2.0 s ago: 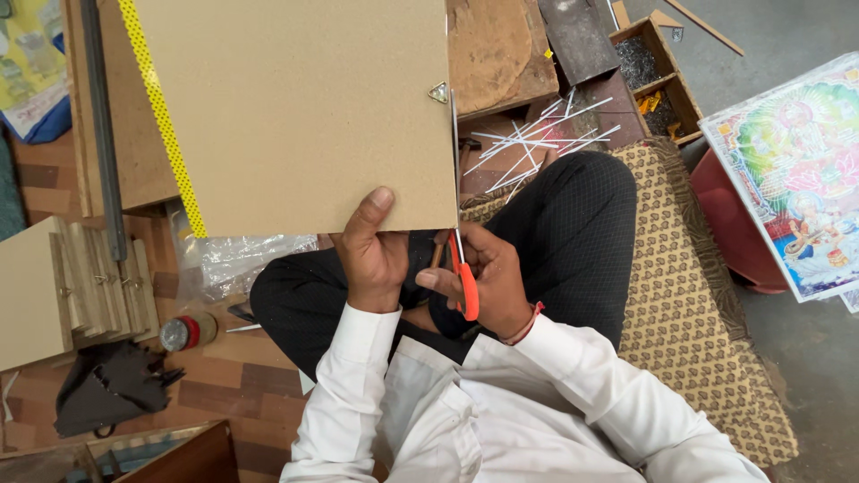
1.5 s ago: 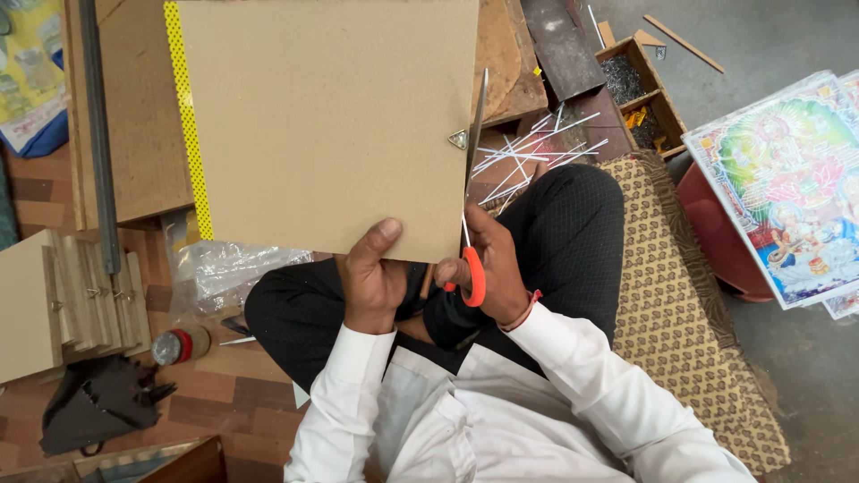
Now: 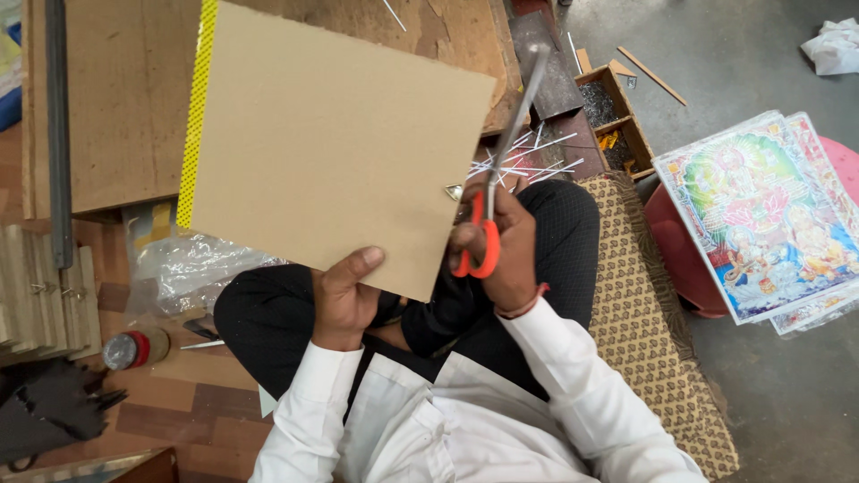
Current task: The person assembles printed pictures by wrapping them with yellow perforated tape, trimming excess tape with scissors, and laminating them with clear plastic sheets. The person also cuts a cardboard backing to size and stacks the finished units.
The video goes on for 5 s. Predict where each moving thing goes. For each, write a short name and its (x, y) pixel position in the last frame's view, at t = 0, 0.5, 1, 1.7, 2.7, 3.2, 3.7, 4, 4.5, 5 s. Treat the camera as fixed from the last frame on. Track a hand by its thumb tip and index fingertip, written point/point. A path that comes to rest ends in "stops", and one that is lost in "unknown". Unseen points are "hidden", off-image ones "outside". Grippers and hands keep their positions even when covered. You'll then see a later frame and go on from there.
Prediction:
cardboard-backed deity picture: (336, 148) (355, 168) (285, 287) (191, 331) (233, 318) (226, 261) (291, 148) (301, 130) (308, 138) (318, 129)
orange-handled scissors: (491, 181) (516, 140) (421, 171) (404, 250) (416, 247) (620, 197) (613, 344) (607, 355) (584, 357) (584, 357)
left hand: (374, 255)/(366, 219) (386, 267)/(390, 241) (329, 236)/(281, 160) (323, 250)/(325, 223) (353, 260)/(358, 227) (285, 209)/(290, 180) unknown
right hand: (458, 228)/(462, 199) (461, 181)/(480, 141) (401, 230)/(413, 167) (441, 338)/(416, 225) (423, 314)/(424, 238) (583, 244)/(628, 196) (612, 359)/(631, 324) (613, 347)/(607, 315) (433, 154)/(437, 121) (431, 148)/(426, 135)

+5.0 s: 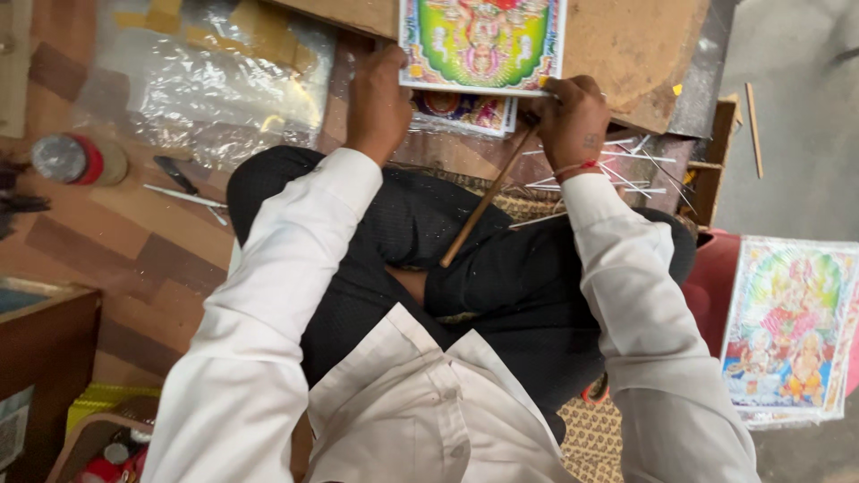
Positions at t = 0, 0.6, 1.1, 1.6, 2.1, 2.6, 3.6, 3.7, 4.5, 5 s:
yellow perforated tape roll: outside outside (485, 146) (466, 128) (404, 102) (410, 95) (402, 97) (401, 95) (398, 100) (392, 101)
left hand: (402, 88)/(404, 63) (347, 1)/outside (466, 157)/(465, 139) (453, 146)/(432, 140) (401, 107)/(377, 98) (401, 100)/(392, 91) (406, 103)/(393, 96) (406, 94)/(394, 90) (406, 90)/(397, 90) (406, 90)/(401, 88)
right hand: (545, 102)/(549, 85) (517, 136)/(528, 108) (497, 138)/(492, 130) (505, 123)/(506, 128) (553, 113)/(551, 121) (556, 108)/(555, 119) (558, 102)/(562, 100) (558, 103)/(561, 100) (561, 104)/(564, 100) (440, 129)/(443, 83)

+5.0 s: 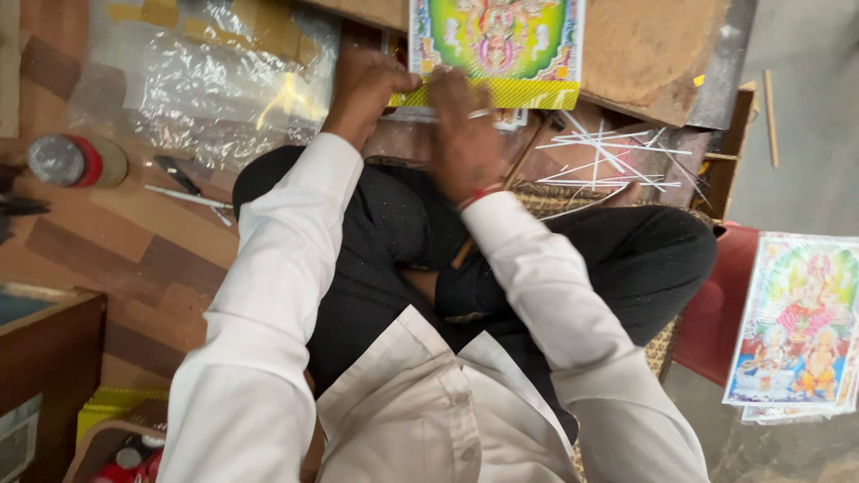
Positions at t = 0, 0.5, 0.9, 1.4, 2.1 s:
cardboard-backed deity picture: (495, 27) (495, 27) (518, 11) (525, 32) (526, 41)
yellow perforated tape roll: (403, 94) (402, 93) (427, 104) (441, 109) (438, 111)
left hand: (413, 80)/(408, 77) (412, 78)/(407, 71) (435, 94)/(434, 89) (443, 99)/(452, 59) (437, 94)/(450, 60)
right hand: (448, 121)/(452, 73) (521, 136)/(568, 76) (538, 119)/(584, 64) (581, 120)/(614, 73) (581, 374)/(617, 368)

